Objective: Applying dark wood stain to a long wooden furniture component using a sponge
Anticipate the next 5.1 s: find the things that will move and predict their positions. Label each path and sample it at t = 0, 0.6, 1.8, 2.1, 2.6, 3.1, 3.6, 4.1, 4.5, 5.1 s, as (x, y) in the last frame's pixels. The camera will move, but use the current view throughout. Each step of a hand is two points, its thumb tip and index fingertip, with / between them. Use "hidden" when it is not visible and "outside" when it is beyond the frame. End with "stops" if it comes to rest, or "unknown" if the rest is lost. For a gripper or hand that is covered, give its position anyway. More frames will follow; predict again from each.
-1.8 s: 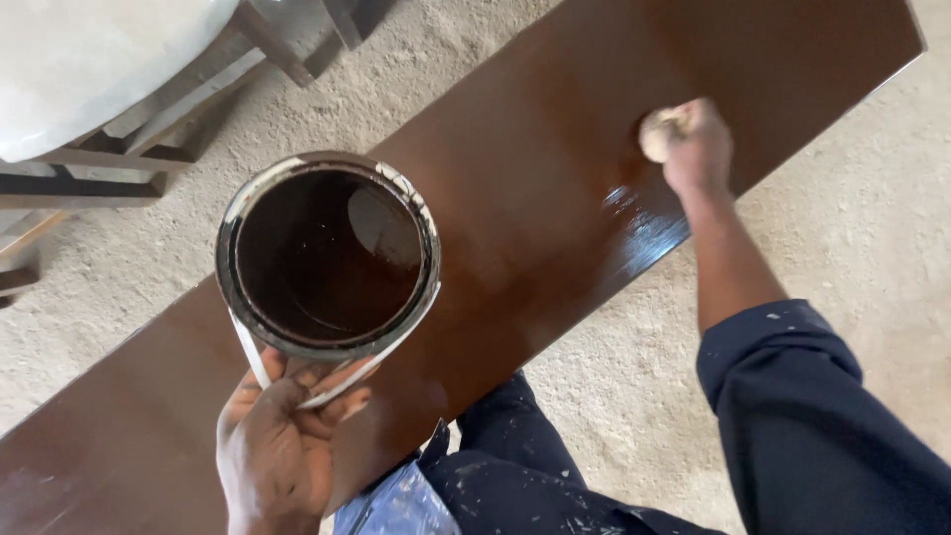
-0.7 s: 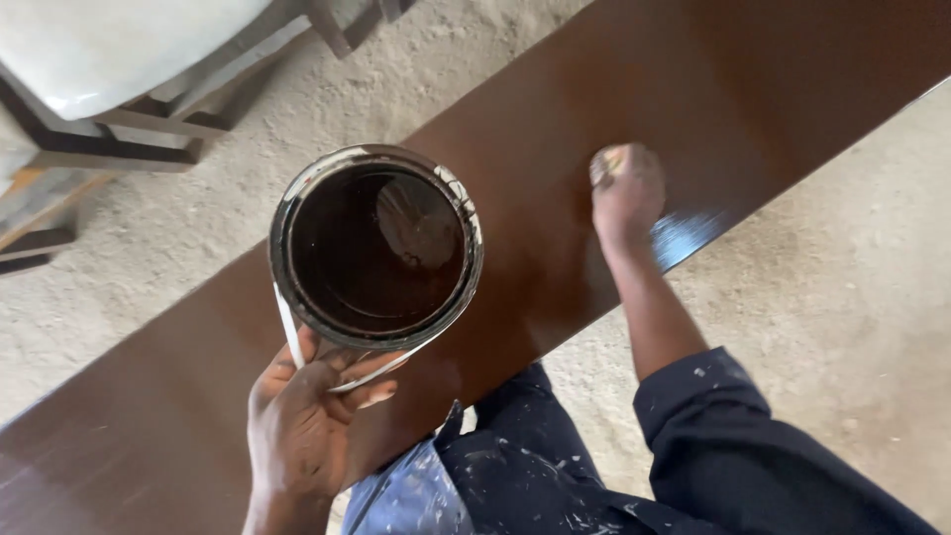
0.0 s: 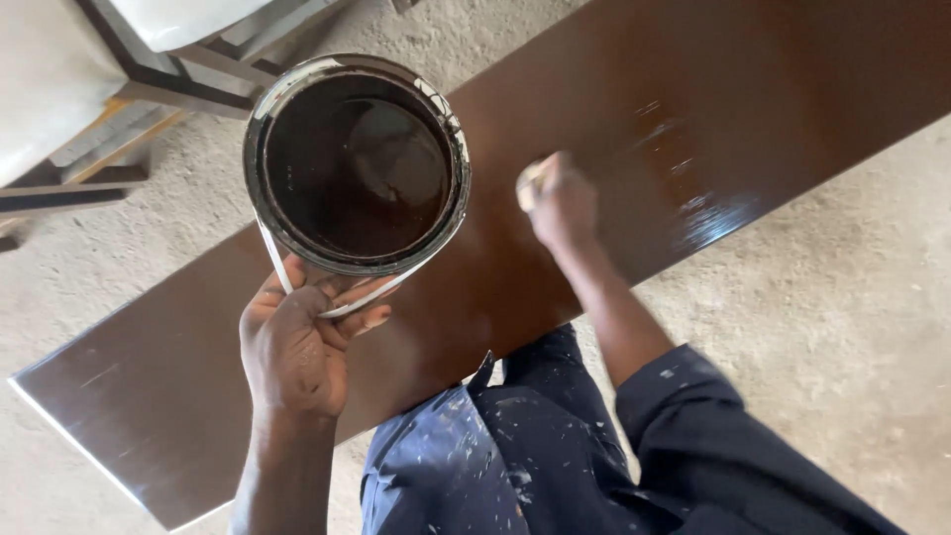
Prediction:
open can of dark wood stain: (357, 168) (355, 213) (568, 402) (553, 510) outside outside outside outside outside outside
stain-soaked sponge: (533, 184) (537, 159) (635, 390) (577, 346) (554, 488) outside outside (541, 532) (558, 391) (580, 533)
left hand: (329, 293)/(344, 267) (327, 323)/(328, 306) (517, 472)/(537, 414) outside/(528, 505) outside outside outside outside outside outside
right hand: (536, 180)/(544, 171) (545, 174)/(544, 161) (639, 413)/(635, 353) (603, 345)/(604, 343) (558, 497)/(566, 469) outside/(542, 523) (512, 530)/(507, 520) outside/(537, 513) (560, 405)/(570, 393) (580, 505)/(581, 519)

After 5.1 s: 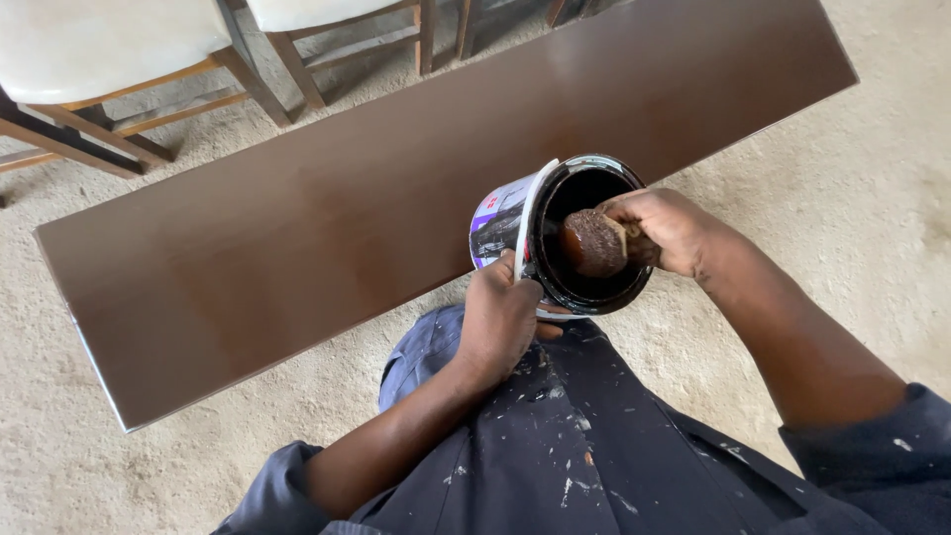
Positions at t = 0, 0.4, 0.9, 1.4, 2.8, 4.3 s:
open can of dark wood stain: (557, 236) (554, 229) (539, 208) (566, 163) (442, 93) outside
stain-soaked sponge: (594, 242) (593, 253) (559, 227) (601, 191) (532, 114) (514, 122)
left hand: (529, 290)/(538, 264) (525, 281)/(541, 261) (513, 261)/(527, 238) (544, 205)/(544, 187) (425, 135)/(430, 130) (389, 58)/(383, 47)
right hand: (595, 211)/(596, 221) (588, 227)/(562, 221) (586, 224)/(570, 214) (594, 160)/(572, 169) (529, 119)/(528, 116) (518, 126)/(509, 121)

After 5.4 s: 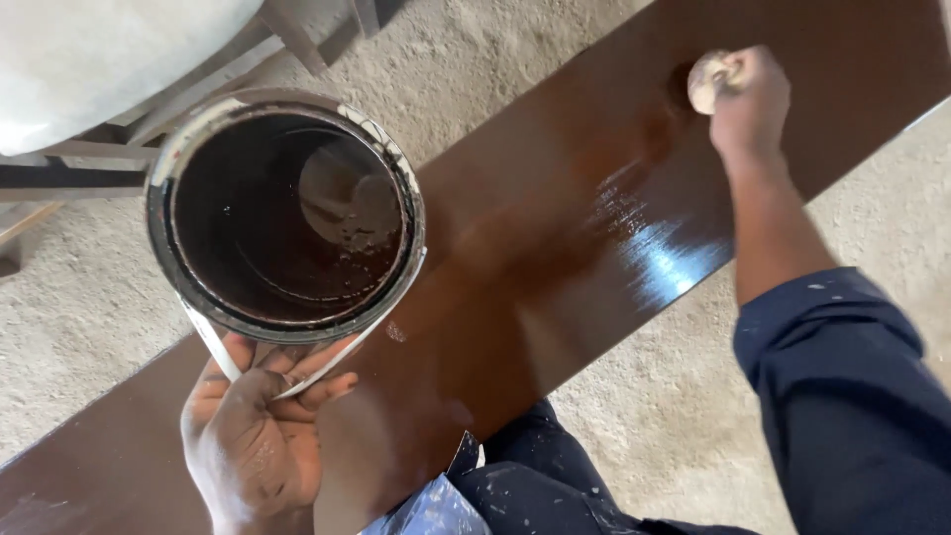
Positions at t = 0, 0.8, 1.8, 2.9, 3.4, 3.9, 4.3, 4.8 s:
open can of dark wood stain: (287, 220) (281, 221) (186, 329) (257, 350) outside outside outside outside
stain-soaked sponge: (713, 82) (450, 248) hidden (546, 109) (267, 303) (422, 324) (389, 391) outside
left hand: (289, 359)/(285, 319) (276, 374)/(272, 369) (195, 482)/(192, 441) (282, 497)/(272, 454) outside outside outside outside
right hand: (736, 77)/(731, 64) (457, 256)/(438, 252) (323, 329)/(330, 334) (549, 93)/(556, 83) (255, 300)/(272, 290) (426, 322)/(426, 306) (389, 370)/(393, 385) outside

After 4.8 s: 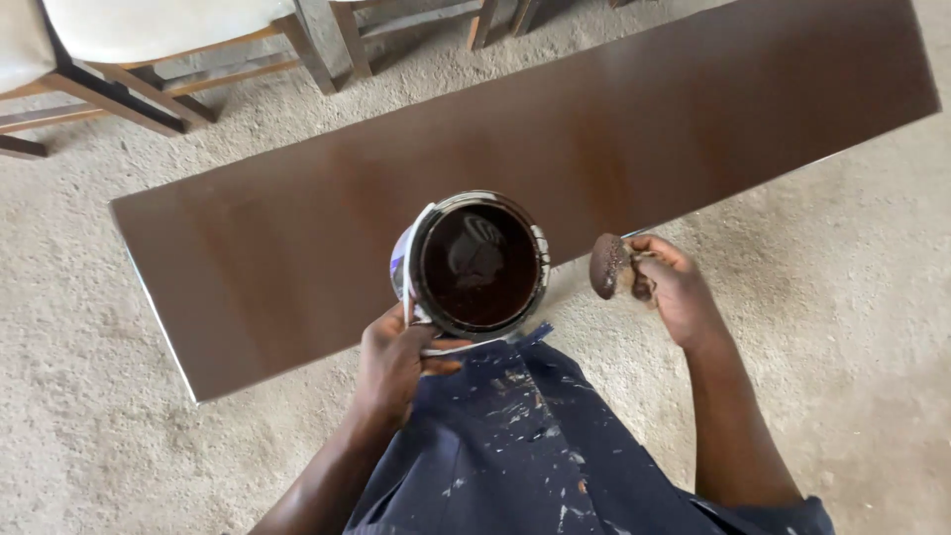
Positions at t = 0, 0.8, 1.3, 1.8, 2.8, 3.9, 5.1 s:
open can of dark wood stain: (471, 267) (598, 485) (578, 523) (517, 415) (462, 209) (365, 193) (371, 127)
stain-soaked sponge: (614, 266) (578, 387) (616, 501) (539, 402) (573, 162) (607, 135) (558, 154)
left hand: (433, 330)/(443, 301) outside/(560, 482) outside/(550, 522) (478, 478)/(480, 418) (437, 260)/(442, 246) (357, 252)/(348, 240) (353, 197)/(355, 187)
right hand: (635, 263)/(624, 247) (603, 393)/(600, 386) (614, 474)/(596, 457) (535, 378)/(524, 370) (580, 159)/(577, 157) (602, 147)/(609, 147) (576, 145)/(574, 152)

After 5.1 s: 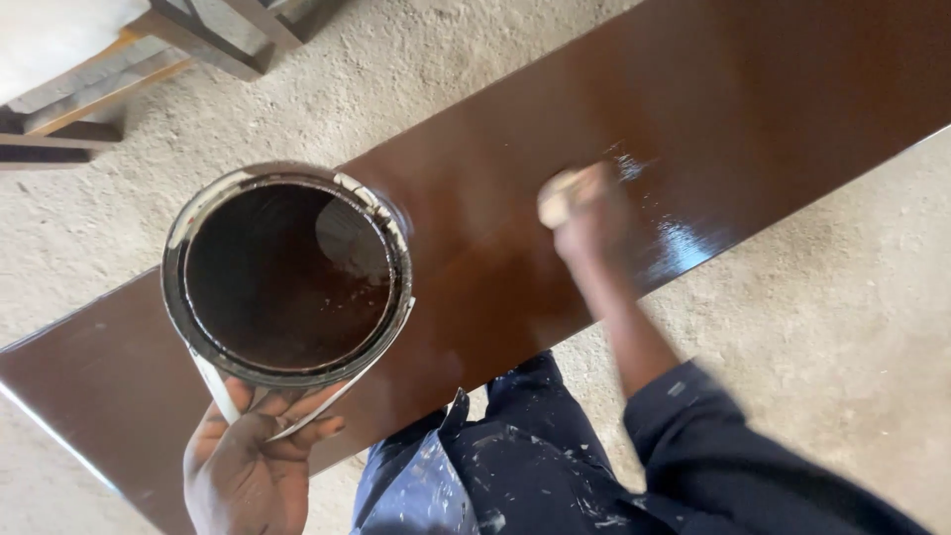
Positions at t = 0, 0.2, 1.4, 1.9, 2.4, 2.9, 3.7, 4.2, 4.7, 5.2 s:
open can of dark wood stain: (287, 278) (259, 260) (174, 248) (168, 322) (334, 449) (432, 495) (430, 526) outside outside (574, 349)
stain-soaked sponge: (562, 198) (398, 310) (640, 94) (398, 299) (447, 387) (473, 363) outside (584, 518) (659, 500) (596, 344)
left hand: (279, 409)/(281, 384) (265, 397)/(260, 364) (210, 419)/(197, 384) (221, 449)/(219, 420) outside/(355, 500) outside/(398, 523) outside outside outside (560, 374)/(543, 350)
right hand: (586, 185)/(583, 192) (395, 313)/(398, 312) (633, 78)/(651, 78) (392, 281)/(394, 274) (459, 420)/(450, 343) (498, 361)/(494, 352) (471, 518)/(456, 498) (583, 517)/(554, 482) (699, 521)/(652, 471) (609, 341)/(606, 337)

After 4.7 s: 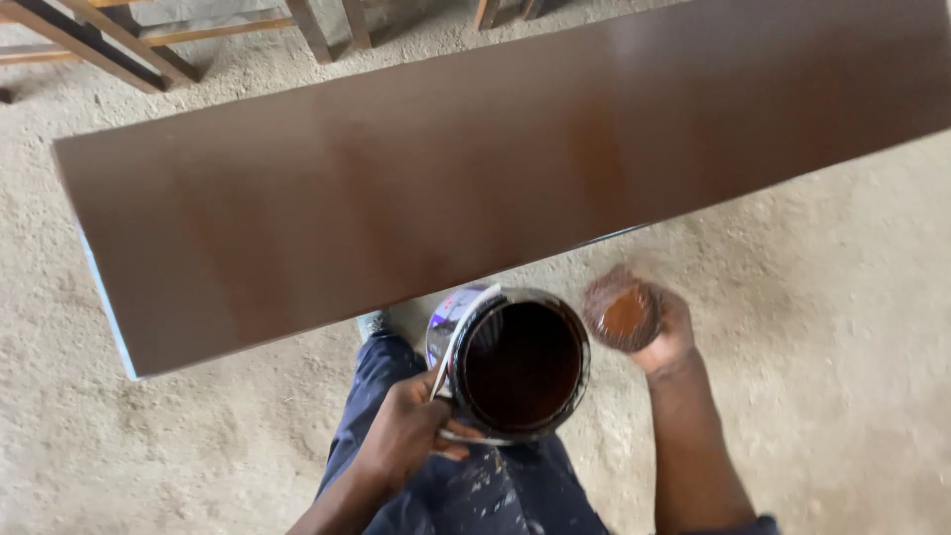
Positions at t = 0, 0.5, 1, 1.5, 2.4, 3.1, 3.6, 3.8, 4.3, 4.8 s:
open can of dark wood stain: (508, 361) (551, 327) (539, 316) (540, 302) stops
stain-soaked sponge: (621, 311) (572, 330) (564, 319) (550, 349) (500, 224) (608, 214) (430, 276) (360, 293) (687, 212) (489, 260)
left hand: (445, 417)/(475, 379) (535, 351)/(521, 333) (517, 333)/(508, 319) (474, 356)/(480, 352) (453, 304)/(454, 276) (526, 305)/(522, 272) (473, 364)/(476, 319) (434, 369)/(437, 327) (538, 320)/(536, 291) (501, 303)/(505, 278)
right hand: (654, 318)/(617, 291) (585, 330)/(583, 324) (570, 322)/(569, 329) (548, 353)/(545, 360) (501, 221)/(501, 211) (596, 215)/(598, 204) (441, 278)/(421, 272) (444, 279)/(435, 264) (690, 218)/(691, 202) (485, 258)/(496, 252)

